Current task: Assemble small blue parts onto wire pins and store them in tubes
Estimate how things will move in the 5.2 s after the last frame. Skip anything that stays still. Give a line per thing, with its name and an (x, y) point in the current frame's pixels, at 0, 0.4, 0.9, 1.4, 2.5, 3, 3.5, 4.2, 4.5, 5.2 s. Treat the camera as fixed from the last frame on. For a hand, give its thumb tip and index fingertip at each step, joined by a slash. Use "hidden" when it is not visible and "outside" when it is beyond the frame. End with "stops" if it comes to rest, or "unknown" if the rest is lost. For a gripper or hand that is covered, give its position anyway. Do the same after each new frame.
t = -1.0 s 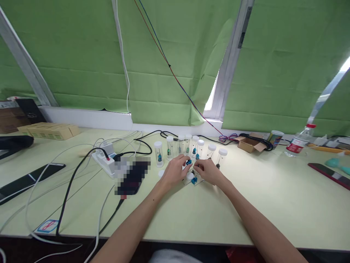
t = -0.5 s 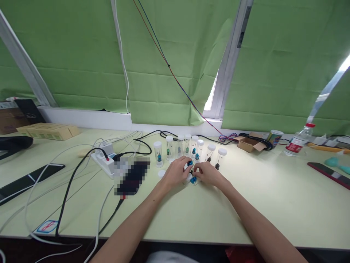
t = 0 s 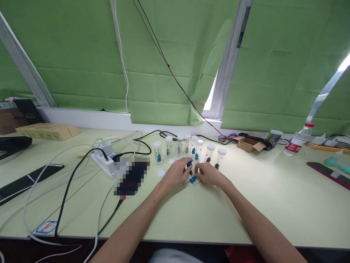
small blue part: (189, 164) (190, 165) (190, 165) (186, 157) (185, 157) (180, 150) (177, 159) (181, 167) stops
left hand: (191, 166)/(195, 163) (191, 167)/(195, 165) (191, 168)/(195, 165) (189, 160)/(189, 158) (188, 159)/(189, 157) (183, 152)/(184, 152) (180, 160)/(181, 159) (185, 167)/(186, 168) (185, 168)/(186, 169) (185, 169)/(186, 172)
right hand: (195, 175)/(196, 176) (196, 174)/(197, 175) (197, 173)/(196, 175) (197, 173)/(197, 176) (194, 168)/(190, 170) (187, 175)/(185, 176) (192, 171)/(187, 176) (198, 169)/(192, 169) (198, 171)/(193, 171) (197, 172)/(194, 173)

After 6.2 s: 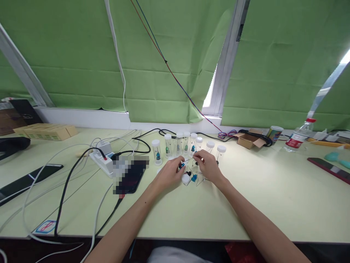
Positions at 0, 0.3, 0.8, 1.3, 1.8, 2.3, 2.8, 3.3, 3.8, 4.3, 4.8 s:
thin wire pin: (189, 159) (190, 158) (190, 159) (190, 160) (189, 161) (187, 161) (185, 161) (184, 157) (180, 155) (178, 153) (178, 153)
left hand: (184, 166)/(185, 164) (184, 166)/(185, 165) (184, 165)/(185, 165) (185, 167)/(187, 165) (188, 165)/(188, 168) (186, 166)/(186, 171) (186, 165)/(188, 169) (185, 160)/(185, 165) (184, 156)/(183, 162) (180, 155)/(180, 159) (181, 155)/(180, 160)
right hand: (196, 157)/(194, 160) (200, 153)/(197, 151) (199, 154)/(196, 152) (197, 154)/(195, 154) (196, 155)/(192, 156) (191, 159)/(187, 158) (189, 160)/(185, 155) (197, 156)/(193, 148) (191, 162)/(189, 164) (194, 158)/(192, 160) (190, 171)/(187, 169)

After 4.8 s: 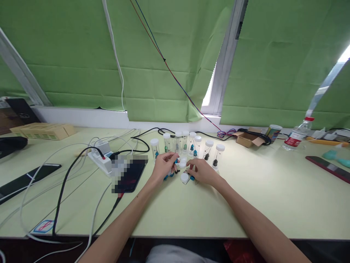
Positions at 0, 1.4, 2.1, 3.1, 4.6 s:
small blue part: (177, 161) (179, 164) (181, 167) stops
thin wire pin: (177, 152) (179, 155) (182, 159) stops
left hand: (180, 154)/(179, 159) (183, 156)/(182, 162) (187, 161)/(185, 168) (185, 157)/(186, 165) (187, 159)/(187, 165)
right hand: (189, 170)/(186, 168) (187, 171)/(185, 173) (188, 171)/(187, 173) (190, 160)/(190, 164) (189, 158)/(191, 164)

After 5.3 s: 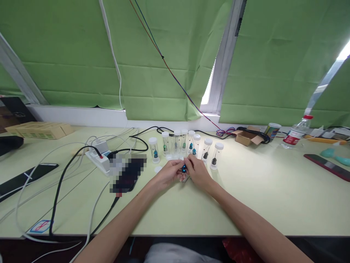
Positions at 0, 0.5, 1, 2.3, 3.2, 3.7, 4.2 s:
thin wire pin: (184, 161) (185, 162) (184, 159) (181, 157) stops
thin wire pin: hidden hidden hidden hidden hidden (184, 169) (186, 161)
left hand: (188, 161)/(189, 169) (188, 162)/(190, 169) (186, 160)/(187, 167) (183, 158)/(184, 163) stops
right hand: (185, 159)/(190, 167) (185, 160)/(189, 167) (189, 155)/(191, 162) (188, 181)/(186, 185) (186, 179)/(186, 181) (186, 172)/(187, 176) (190, 158)/(191, 161)

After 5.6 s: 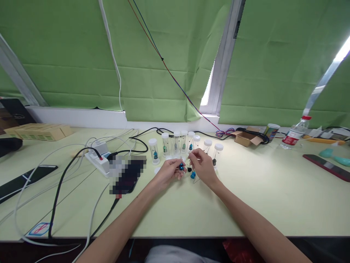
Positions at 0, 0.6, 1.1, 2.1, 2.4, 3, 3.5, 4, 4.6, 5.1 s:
right hand: (190, 154)/(191, 158) (187, 157)/(187, 162) (186, 158)/(186, 163) (186, 160)/(185, 163) (186, 160)/(185, 164) (186, 159)/(186, 163) stops

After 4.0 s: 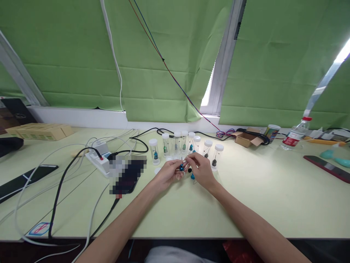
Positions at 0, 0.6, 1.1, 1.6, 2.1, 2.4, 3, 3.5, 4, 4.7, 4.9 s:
small blue part: (182, 168) (181, 168) (181, 168) (181, 168) (181, 167) (181, 167) (180, 167) (180, 167) (180, 166) (181, 160) (181, 160)
thin wire pin: (182, 160) (181, 160) (181, 160) (181, 160) (181, 159) (181, 159) (180, 158) (179, 157) (179, 156) (180, 152) (180, 152)
thin wire pin: (185, 163) (185, 162) (185, 162) (185, 162) (185, 161) (185, 162) (184, 161) (185, 161) (186, 160) (188, 157) (188, 157)
left hand: (186, 161)/(186, 167) (186, 161)/(186, 166) (186, 161)/(185, 166) (186, 161)/(185, 165) (186, 159)/(185, 166) (186, 159)/(185, 166) (185, 158)/(184, 166) (184, 157)/(182, 166) (183, 157)/(182, 165) (187, 160)/(186, 159) (187, 160)/(185, 160)

